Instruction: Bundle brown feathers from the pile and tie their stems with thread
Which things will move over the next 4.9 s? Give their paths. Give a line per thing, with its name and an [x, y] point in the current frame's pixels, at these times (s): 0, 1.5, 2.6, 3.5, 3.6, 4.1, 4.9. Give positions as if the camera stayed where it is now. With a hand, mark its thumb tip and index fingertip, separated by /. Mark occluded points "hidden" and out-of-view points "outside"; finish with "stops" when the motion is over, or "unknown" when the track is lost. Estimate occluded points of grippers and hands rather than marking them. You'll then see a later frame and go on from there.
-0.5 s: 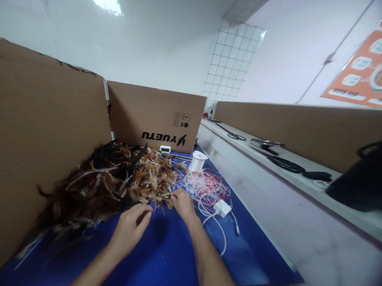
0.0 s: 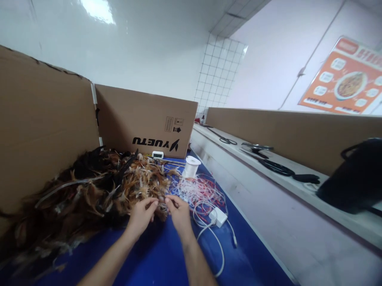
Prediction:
small bunch of brown feathers: [162, 202] [155, 199] [155, 204] [152, 203] [152, 200] [154, 197] [155, 197]
left hand: [158, 200]/[160, 202] [157, 202]/[157, 205] [154, 200]/[153, 211] [150, 196]/[149, 203] [148, 195]/[150, 200] [157, 203]/[157, 208] [159, 204]/[159, 206]
right hand: [167, 198]/[164, 197] [158, 204]/[156, 207] [159, 204]/[160, 209] [155, 207]/[158, 209] [158, 204]/[160, 207] [158, 205]/[158, 206] [155, 210]/[156, 215]

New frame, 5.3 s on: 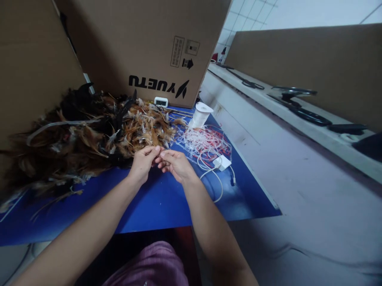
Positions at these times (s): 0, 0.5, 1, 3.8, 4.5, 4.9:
small bunch of brown feathers: [156, 142] [156, 140] [152, 136] [136, 122] [173, 150] [151, 125]
left hand: [161, 147]/[163, 150] [161, 146]/[164, 150] [157, 145]/[159, 146] [137, 132]/[139, 132] [169, 158]/[170, 162] [153, 133]/[152, 134]
right hand: [160, 154]/[158, 157] [161, 152]/[161, 156] [165, 153]/[164, 150] [163, 172]/[161, 175] [185, 151]/[184, 147] [183, 148]/[183, 147]

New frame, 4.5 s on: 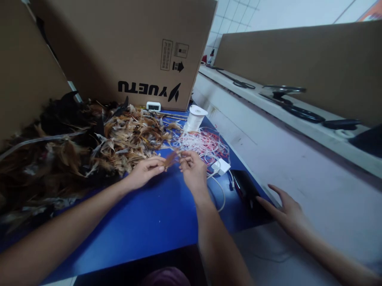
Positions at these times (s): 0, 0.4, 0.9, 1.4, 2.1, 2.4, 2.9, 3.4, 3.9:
small bunch of brown feathers: [169, 160] [143, 134] [159, 156] [155, 163] [155, 163] [155, 163] [156, 163] [158, 166] [160, 167]
left hand: [166, 169]/[167, 174] [146, 142]/[145, 143] [159, 171]/[160, 178] [156, 172]/[159, 177] [157, 173]/[160, 179] [157, 174]/[158, 179] [158, 174]/[159, 178] [160, 178]/[161, 180] [158, 178]/[160, 184]
right hand: [182, 159]/[180, 155] [180, 157]/[180, 155] [174, 158]/[177, 158] [159, 165]/[162, 166] [157, 169]/[160, 169] [156, 170]/[157, 168] [187, 171]/[187, 165] [196, 166]/[197, 162] [152, 181]/[155, 181]

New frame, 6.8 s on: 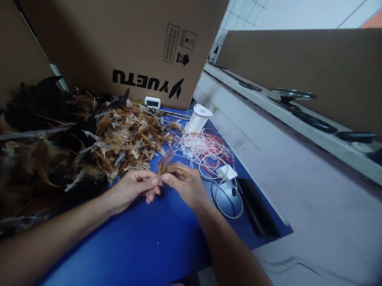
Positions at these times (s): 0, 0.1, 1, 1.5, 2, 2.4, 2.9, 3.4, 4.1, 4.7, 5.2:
small bunch of brown feathers: [165, 165] [153, 159] [150, 158] [148, 154] [149, 157] [156, 163] [156, 166] [156, 167] [153, 164] [146, 159] [143, 154]
left hand: [160, 180]/[161, 186] [154, 172]/[156, 176] [151, 170]/[151, 174] [149, 167]/[150, 170] [150, 170]/[152, 174] [154, 175]/[156, 182] [155, 178]/[157, 183] [155, 180]/[157, 185] [152, 176]/[154, 181] [147, 171]/[147, 175] [144, 166]/[145, 170]
right hand: [163, 174]/[163, 177] [176, 162]/[173, 160] [170, 144]/[170, 147] [182, 141]/[184, 138] [179, 159]/[178, 156] [162, 170]/[168, 164] [161, 173]/[168, 167] [158, 175]/[163, 170] [157, 179]/[153, 176] [162, 177]/[156, 174] [165, 157]/[165, 155]

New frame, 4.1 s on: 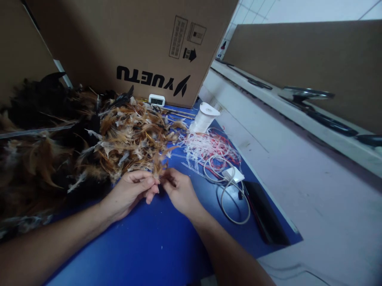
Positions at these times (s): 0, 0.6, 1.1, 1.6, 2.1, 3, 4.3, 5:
small bunch of brown feathers: [158, 165] [151, 160] [148, 155] [148, 155] [149, 155] [152, 155] [150, 156] [155, 164]
left hand: [158, 179]/[159, 183] [152, 173]/[152, 177] [149, 167]/[150, 171] [151, 167]/[152, 171] [151, 168]/[152, 171] [151, 168]/[154, 172] [151, 169]/[153, 174] [155, 175]/[158, 182]
right hand: [162, 180]/[158, 177] [166, 178]/[160, 175] [169, 157]/[169, 155] [173, 157]/[174, 158] [166, 165]/[167, 160] [154, 173]/[157, 179] [165, 166]/[165, 166] [157, 175]/[157, 173]

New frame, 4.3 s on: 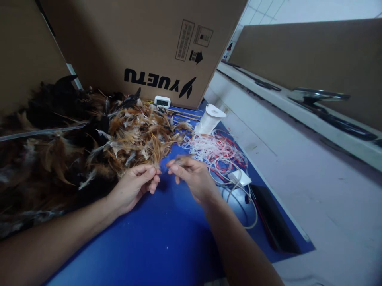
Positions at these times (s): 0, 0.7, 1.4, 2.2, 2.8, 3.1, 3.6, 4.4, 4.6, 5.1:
small bunch of brown feathers: [156, 156] [162, 165] [170, 166] [166, 166] [153, 162] [148, 153] [144, 144] [124, 136] [126, 142] [157, 162]
left hand: [158, 169]/[160, 174] [162, 175]/[164, 182] [165, 179]/[164, 184] [162, 179]/[162, 187] [159, 167]/[157, 176] [151, 160]/[151, 169] [146, 156]/[148, 157] [137, 156]/[138, 155] [136, 160]/[138, 159] [154, 173]/[154, 179]
right hand: [172, 166]/[172, 167] [164, 175]/[164, 173] [164, 177]/[169, 176] [163, 176]/[167, 171] [176, 168]/[170, 161] [175, 168]/[170, 164] [160, 166]/[159, 170] [142, 180]/[145, 182] [153, 176]/[152, 180] [169, 162]/[170, 167]

